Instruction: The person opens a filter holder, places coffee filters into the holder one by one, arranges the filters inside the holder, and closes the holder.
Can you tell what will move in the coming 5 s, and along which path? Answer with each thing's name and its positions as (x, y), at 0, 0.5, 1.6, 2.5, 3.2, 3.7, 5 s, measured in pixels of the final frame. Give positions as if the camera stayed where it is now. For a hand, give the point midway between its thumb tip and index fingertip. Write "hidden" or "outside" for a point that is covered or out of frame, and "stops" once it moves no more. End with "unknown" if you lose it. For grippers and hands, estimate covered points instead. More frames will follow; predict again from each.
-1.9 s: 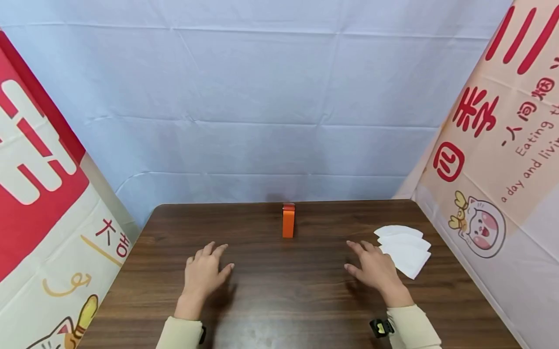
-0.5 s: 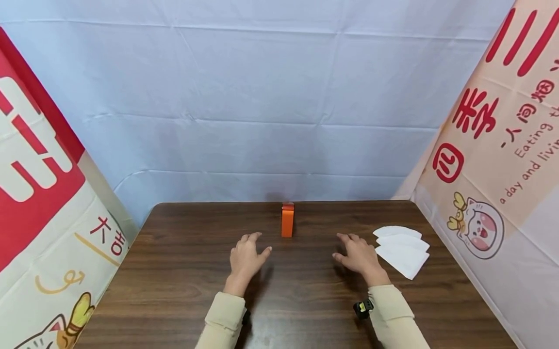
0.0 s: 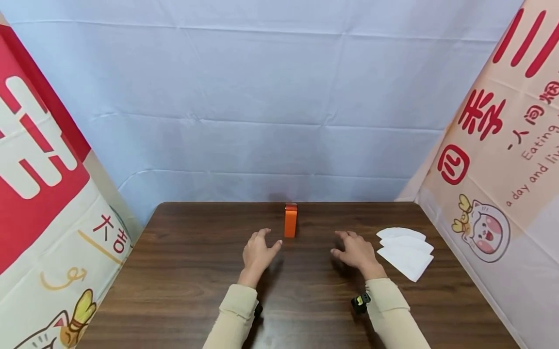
orange filter holder with translucent hinged lid: (290, 221) (290, 221) (291, 218) (289, 215) (288, 208) (287, 209) (289, 237)
left hand: (282, 235) (286, 229) (296, 220) (295, 222) (295, 215) (290, 215) (284, 239)
right hand: (340, 240) (339, 235) (327, 228) (322, 230) (319, 221) (318, 222) (329, 244)

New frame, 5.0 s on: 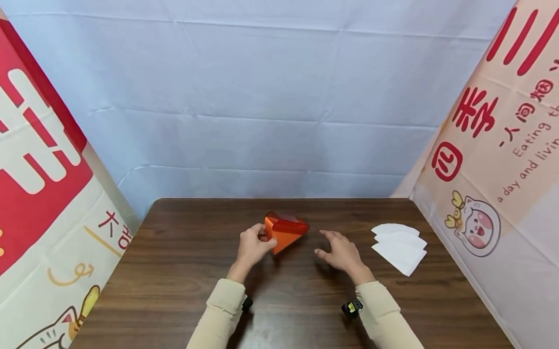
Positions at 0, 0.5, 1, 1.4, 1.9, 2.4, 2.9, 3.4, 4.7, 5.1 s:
orange filter holder with translucent hinged lid: (285, 233) (287, 243) (280, 249) (279, 250) (278, 250) (279, 249) stops
left hand: (280, 235) (279, 245) (271, 250) stops
right hand: (324, 240) (330, 246) (333, 254) (335, 259) (334, 256) (324, 248) (312, 241) (299, 240) (284, 242) (284, 243)

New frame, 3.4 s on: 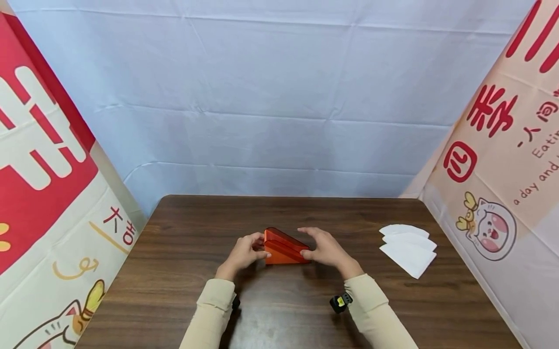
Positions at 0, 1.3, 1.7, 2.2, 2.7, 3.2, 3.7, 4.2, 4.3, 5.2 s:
right hand: (306, 240) (291, 242) (291, 243) (294, 242) (300, 241) (305, 239) (315, 240) (324, 243) (326, 243) (334, 245)

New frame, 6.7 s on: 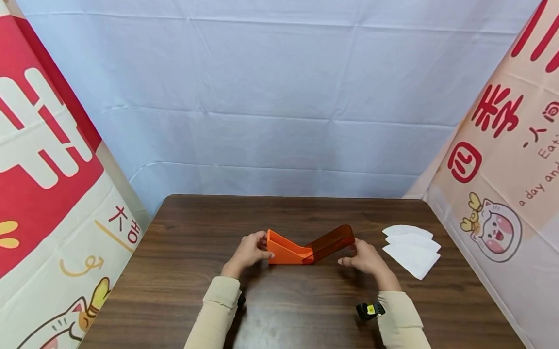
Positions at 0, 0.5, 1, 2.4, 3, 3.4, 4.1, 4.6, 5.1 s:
white paper coffee filter: (414, 260) (414, 260) (414, 260) (414, 260) (412, 259) (412, 258) (410, 256) (406, 256) (402, 258)
left hand: (280, 248) (280, 246) (278, 241) (279, 235) stops
right hand: (347, 253) (357, 251) (371, 250) (401, 250) (414, 249) (411, 249) (419, 249) (416, 248) (412, 249)

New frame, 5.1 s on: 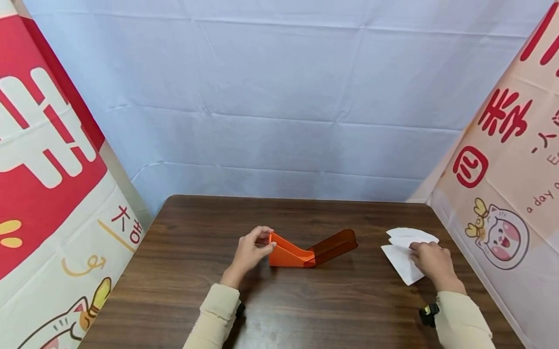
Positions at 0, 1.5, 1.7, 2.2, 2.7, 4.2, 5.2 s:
white paper coffee filter: (406, 263) (393, 236) (387, 235) (378, 226) (366, 218) (330, 219) (311, 229)
right hand: (416, 254) (410, 234) (405, 231) (396, 222) (389, 216) (348, 215) (329, 222)

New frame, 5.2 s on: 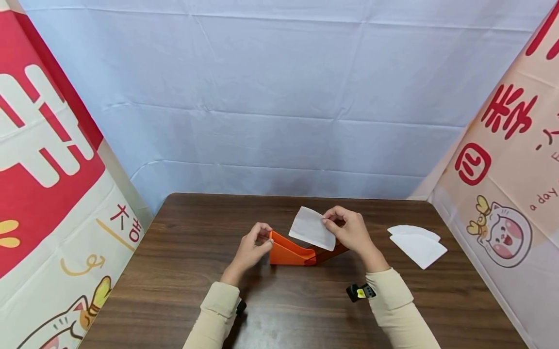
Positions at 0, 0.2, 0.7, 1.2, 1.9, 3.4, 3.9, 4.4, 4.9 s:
white paper coffee filter: (311, 228) (309, 230) (305, 235) (296, 239) (290, 242) stops
right hand: (330, 220) (327, 223) (320, 227) (309, 231) (303, 235) (300, 241) (303, 243) (306, 247) (311, 248)

